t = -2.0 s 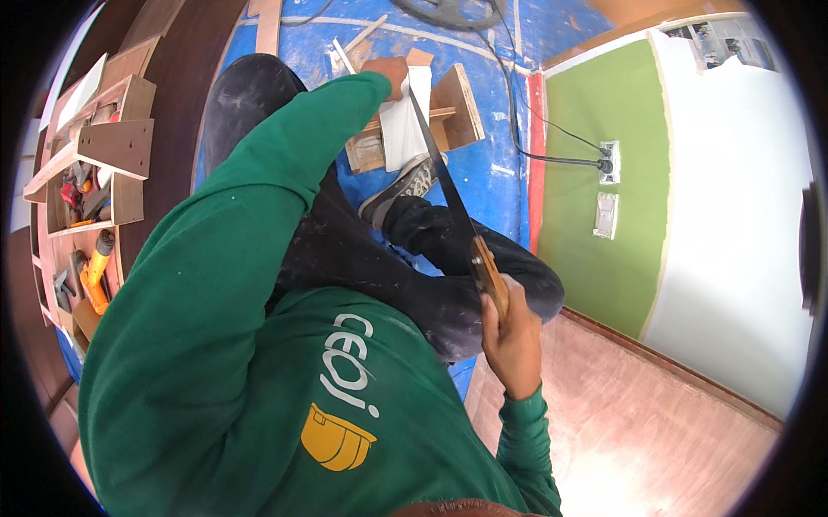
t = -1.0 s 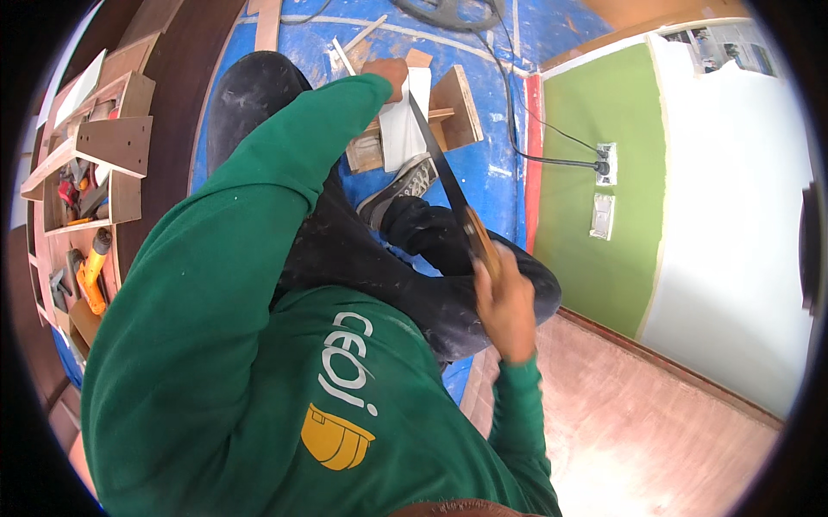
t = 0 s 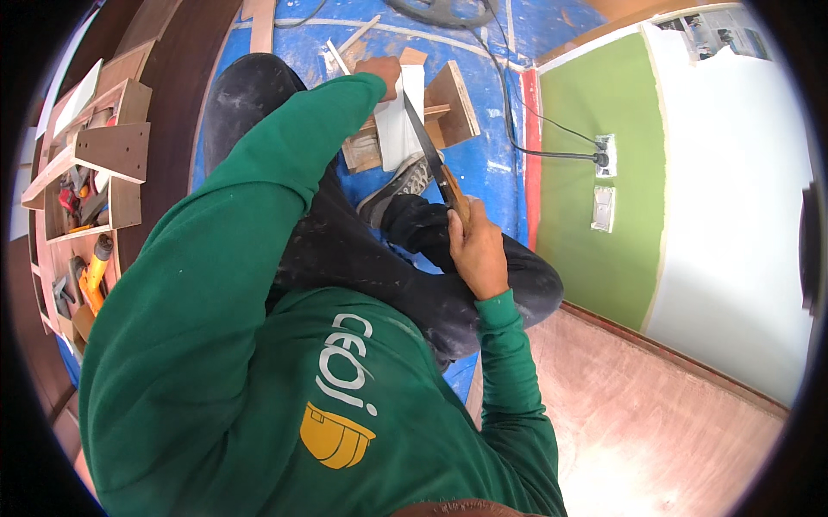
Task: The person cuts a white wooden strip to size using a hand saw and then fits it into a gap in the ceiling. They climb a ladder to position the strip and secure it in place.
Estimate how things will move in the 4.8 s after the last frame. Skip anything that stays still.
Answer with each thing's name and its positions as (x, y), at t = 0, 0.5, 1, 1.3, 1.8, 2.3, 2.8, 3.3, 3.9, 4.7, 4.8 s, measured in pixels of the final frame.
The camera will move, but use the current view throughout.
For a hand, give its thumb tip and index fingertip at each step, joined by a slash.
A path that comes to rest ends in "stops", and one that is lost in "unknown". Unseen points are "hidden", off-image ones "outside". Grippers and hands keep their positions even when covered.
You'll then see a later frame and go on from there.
hand saw with wooden handle: (435, 163) (438, 165) (446, 185) (432, 165) (438, 129) (434, 114) (435, 133) (427, 105) (429, 115) (452, 175) (455, 185)
white wooden strip: (399, 118) (400, 117) (400, 118) (399, 113) (402, 75) (400, 72) (388, 77) stops
left hand: (390, 96)/(386, 72) (391, 95)/(387, 72) (386, 88)/(389, 73) (396, 83)/(403, 52) (396, 34)/(403, 4) (409, 31)/(403, 7) (391, 33)/(381, 12) (392, 29)/(384, 7) (394, 29)/(386, 9) stops
right hand: (457, 221)/(468, 205) (463, 224)/(474, 210) (470, 242)/(479, 225) (454, 213)/(466, 200) (455, 169)/(475, 163) (456, 151)/(476, 149) (458, 203)/(474, 186) (440, 154)/(453, 143) (441, 160)/(454, 148) (474, 237)/(485, 216) (479, 251)/(490, 229)

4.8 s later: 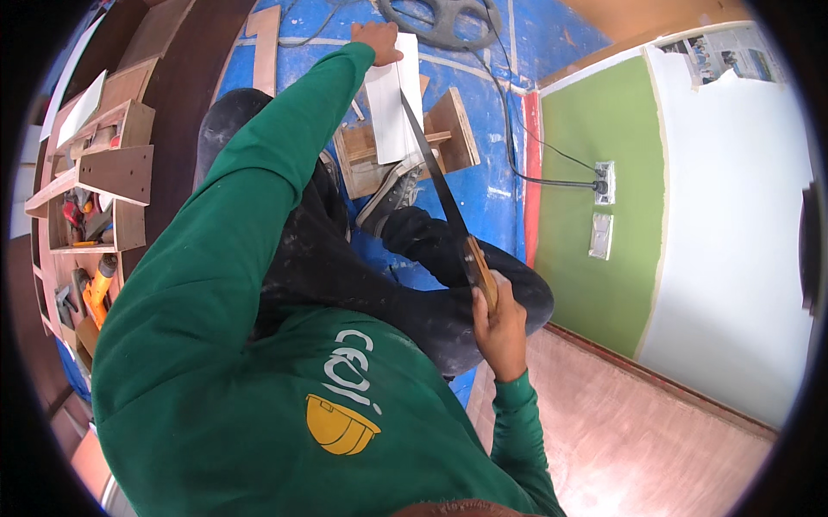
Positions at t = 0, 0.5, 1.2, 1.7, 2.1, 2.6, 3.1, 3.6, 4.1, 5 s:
hand saw with wooden handle: (454, 220) (453, 217) (452, 221) (455, 225) (430, 166) (429, 164) (442, 198) (449, 210) (430, 179) (433, 164)
left hand: (398, 56)/(388, 37) (398, 55)/(389, 36) (398, 55)/(389, 34) (398, 56)/(389, 35) (401, 53)/(392, 33) (401, 53)/(392, 32) (399, 53)/(389, 34) (394, 55)/(386, 33) (381, 46)/(338, 54) (401, 102)/(369, 113)
right hand: (476, 285)/(487, 263) (473, 279)/(483, 259) (473, 286)/(485, 265) (476, 288)/(486, 266) (451, 222)/(460, 209) (450, 215)/(461, 203) (464, 247)/(474, 233) (474, 267)/(481, 251) (446, 221)/(456, 209) (445, 211)/(459, 197)

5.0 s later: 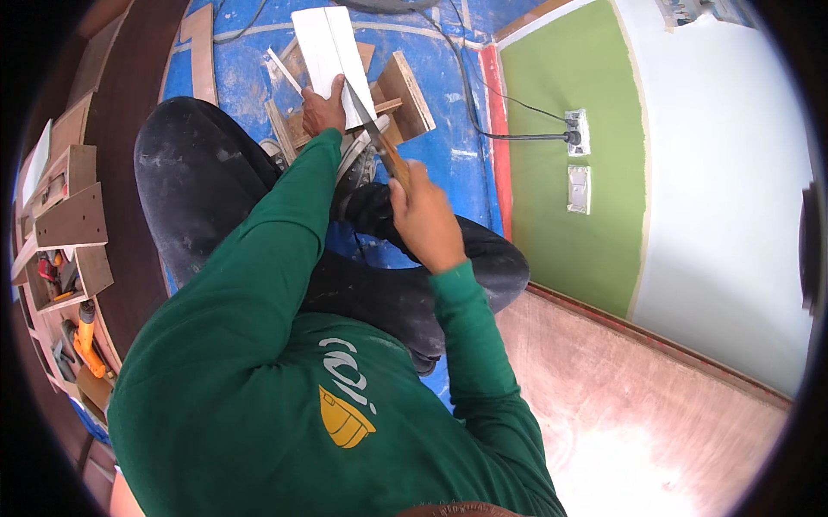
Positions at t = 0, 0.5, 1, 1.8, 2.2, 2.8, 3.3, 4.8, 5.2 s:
hand saw with wooden handle: (379, 138) (404, 184) (379, 144) (385, 160) (383, 148) (392, 159) (387, 162) (443, 255) (568, 273)
white wooden strip: (335, 65) (333, 69) (340, 67) (338, 72) (337, 74) (334, 76) (353, 75) (350, 75) (346, 72)
white wooden offcut: hidden hidden hidden hidden hidden hidden (322, 63) (272, 76) (277, 84)
left hand: (344, 76)/(313, 93) (344, 78)/(313, 94) (346, 77)/(313, 94) (341, 76)/(312, 95) (340, 78)/(312, 96) (337, 79)/(311, 98) (342, 76)/(313, 93) (311, 79)/(275, 97) (360, 80)/(345, 83)
right hand: (398, 187)/(413, 170) (443, 257)/(454, 230) (406, 199)/(419, 182) (414, 219)/(426, 200) (413, 207)/(424, 192) (423, 218)/(434, 197) (413, 222)/(424, 199) (491, 342)/(502, 320) (561, 386)/(560, 376)

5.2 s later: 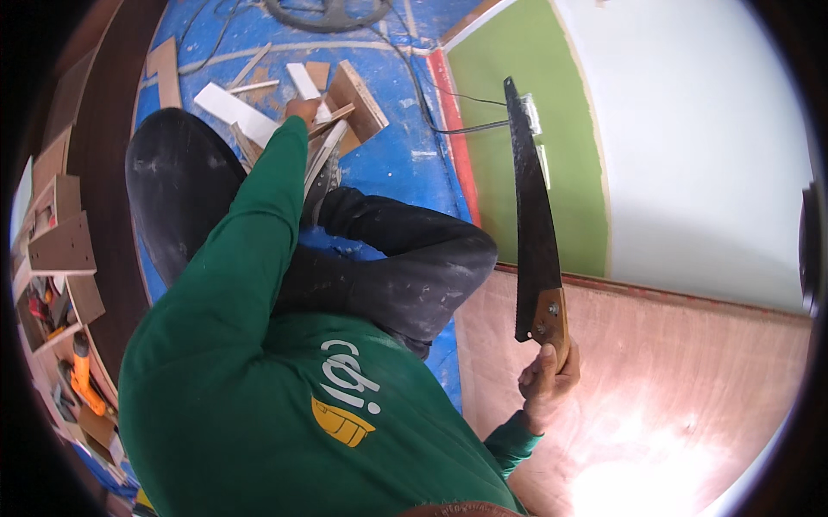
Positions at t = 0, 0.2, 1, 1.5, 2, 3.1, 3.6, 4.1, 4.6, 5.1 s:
hand saw with wooden handle: (537, 239) (553, 267) (435, 226) (409, 219) (415, 223) hidden hidden (415, 212) (452, 225) (410, 221)
white wooden strip: (307, 90) (313, 81) hidden hidden (99, 111) (76, 129) (71, 137) (71, 136) (73, 140) (156, 67)
left hand: (320, 96)/(306, 101) (324, 81)/(320, 82) unknown
right hand: (553, 344)/(550, 338) (565, 373)/(559, 364) (462, 273)/(451, 269) (420, 271)/(428, 273) (368, 251)/(373, 245) (400, 289)/(401, 292) (396, 259)/(403, 252) (403, 258)/(427, 251) (447, 244)/(450, 253) (410, 266)/(410, 263)

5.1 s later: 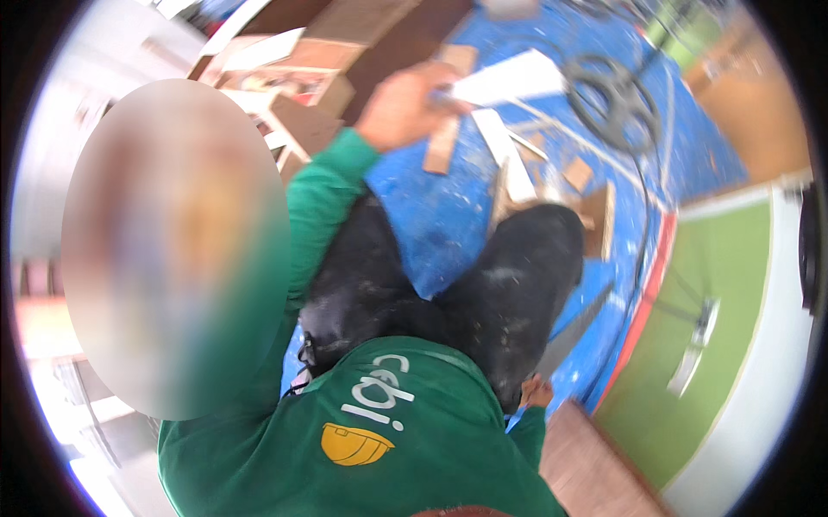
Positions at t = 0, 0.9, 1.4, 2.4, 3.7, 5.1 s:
hand saw with wooden handle: (564, 343) (595, 305) stops
white wooden strip: (502, 81) (373, 64) (400, 65) (371, 51) (396, 49) (311, 46)
yellow pencil: hidden hidden (569, 226) (553, 25) (446, 61) (577, 52)
left hand: (476, 106)/(466, 83) (371, 82)/(366, 57) (403, 90)/(398, 76) (375, 65)/(375, 65) (360, 57)/(382, 65) (319, 55)/(319, 44)
right hand: (533, 377)/(535, 375) (570, 239)/(592, 233) (564, 240)/(576, 234) (547, 19)/(543, 21) (418, 80)/(428, 83) (551, 53)/(551, 59)

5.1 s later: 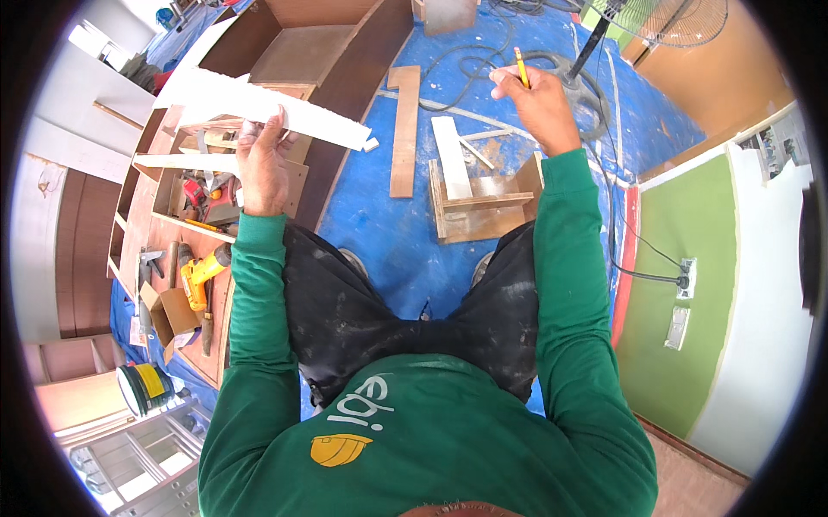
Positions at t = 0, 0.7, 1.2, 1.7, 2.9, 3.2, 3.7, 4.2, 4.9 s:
white wooden strip: (265, 107) (403, 80) (435, 157) (280, 115) (112, 79) (82, 84) outside hidden hidden
yellow pencil: (521, 70) (484, 125) (498, 174) hidden hidden hidden hidden hidden hidden
left hand: (275, 116)/(272, 103) (410, 97)/(401, 96) (421, 173)/(411, 171) (275, 212)/(268, 187) unknown
right hand: (498, 77)/(497, 80) (474, 123)/(483, 129) (484, 165)/(489, 175) (281, 75)/(288, 58) (109, 45)/(108, 63) unknown

